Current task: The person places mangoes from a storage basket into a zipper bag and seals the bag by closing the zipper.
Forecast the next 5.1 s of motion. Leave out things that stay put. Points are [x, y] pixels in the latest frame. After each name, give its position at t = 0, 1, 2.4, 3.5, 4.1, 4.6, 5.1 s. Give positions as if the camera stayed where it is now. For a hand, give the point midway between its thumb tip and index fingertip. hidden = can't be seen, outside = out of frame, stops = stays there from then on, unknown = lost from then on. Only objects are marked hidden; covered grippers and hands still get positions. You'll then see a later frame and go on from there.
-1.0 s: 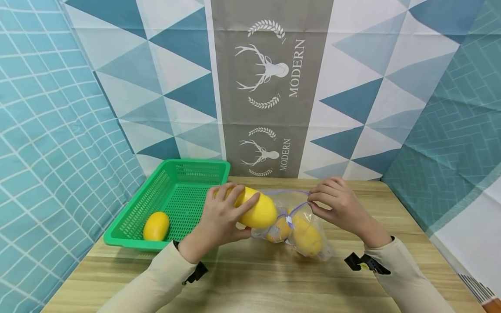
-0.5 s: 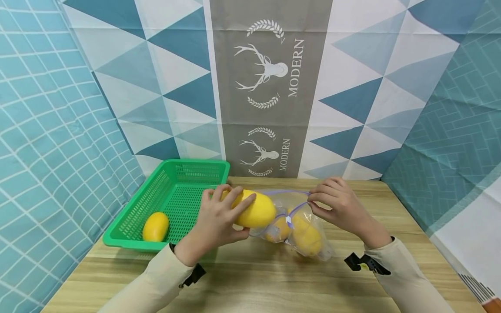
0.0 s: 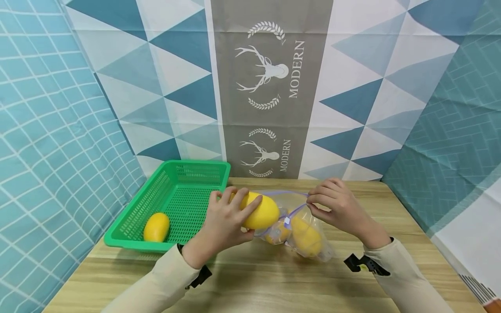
yellow mango: [258, 211] [266, 211] [274, 214] [273, 217] stops
left hand: [253, 215] [264, 215] [264, 222] [257, 226] [240, 221] [227, 217] [214, 215]

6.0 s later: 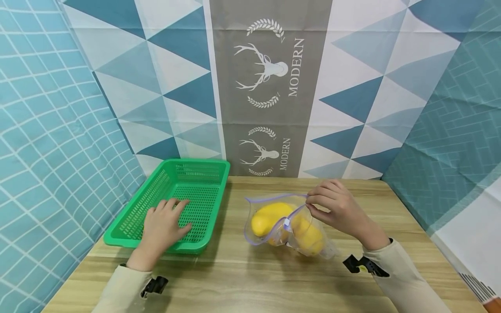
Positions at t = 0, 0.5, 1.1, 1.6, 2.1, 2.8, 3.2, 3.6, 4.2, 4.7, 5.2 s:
yellow mango: hidden hidden [159, 224] [160, 224] [161, 222] [161, 210] [166, 200] [179, 195] [205, 198] [225, 209] [244, 221]
left hand: [183, 214] [172, 213] [161, 217] [159, 223] [159, 222] [161, 212] [165, 204] [175, 200] [199, 206] [218, 219] [236, 235]

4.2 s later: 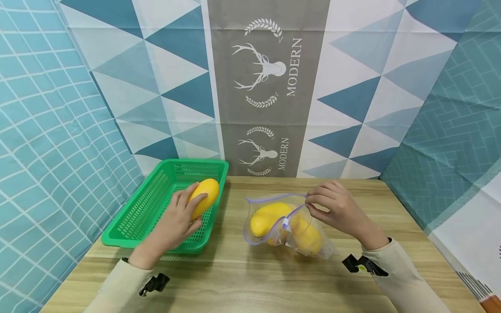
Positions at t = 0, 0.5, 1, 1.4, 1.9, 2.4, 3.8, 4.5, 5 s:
yellow mango: [203, 198] [223, 208] [242, 221] [250, 223] [256, 223] [265, 224] [276, 218] stops
left hand: [197, 206] [216, 219] [235, 235] [243, 237] [251, 235] [261, 235] [262, 226] [261, 230] [256, 247]

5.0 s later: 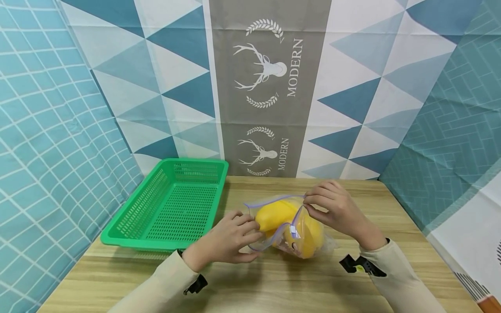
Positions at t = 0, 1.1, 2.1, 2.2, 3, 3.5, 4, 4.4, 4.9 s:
yellow mango: [276, 216] [276, 216] [270, 207] [270, 206] [265, 207] [265, 207] hidden hidden hidden
clear printed bag with purple zipper: [290, 227] [288, 225] [277, 220] [277, 220] [274, 219] stops
left hand: [256, 247] [251, 236] [239, 202] [239, 200] [248, 191] [251, 191] stops
right hand: [302, 208] [305, 204] [309, 191] [310, 190] [307, 183] [305, 183] [308, 179] [312, 182] [304, 193]

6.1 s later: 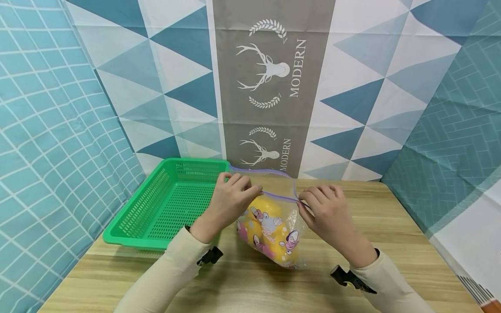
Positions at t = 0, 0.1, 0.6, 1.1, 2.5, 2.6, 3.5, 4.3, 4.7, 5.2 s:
left hand: [257, 193] [257, 193] [255, 193] [256, 188] [253, 199] [253, 199] [251, 191] [249, 188] stops
right hand: [296, 201] [296, 202] [296, 202] [297, 203] [304, 198] [305, 197] [308, 191] [305, 188] [308, 190] [316, 191]

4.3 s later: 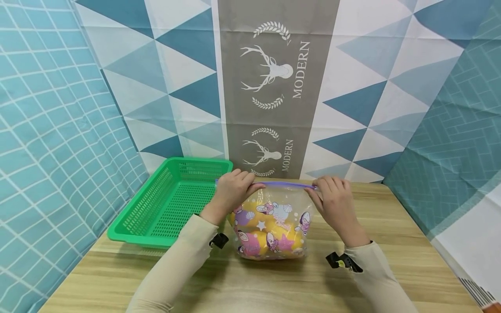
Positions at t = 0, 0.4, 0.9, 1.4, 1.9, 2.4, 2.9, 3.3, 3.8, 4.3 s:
left hand: [252, 188] [251, 188] [250, 188] [254, 187] [268, 189] [287, 192] [305, 193] [311, 193] [311, 195] [310, 197]
right hand: [307, 188] [310, 190] [319, 191] [320, 193] [321, 195] [320, 196] [320, 196] [319, 197] stops

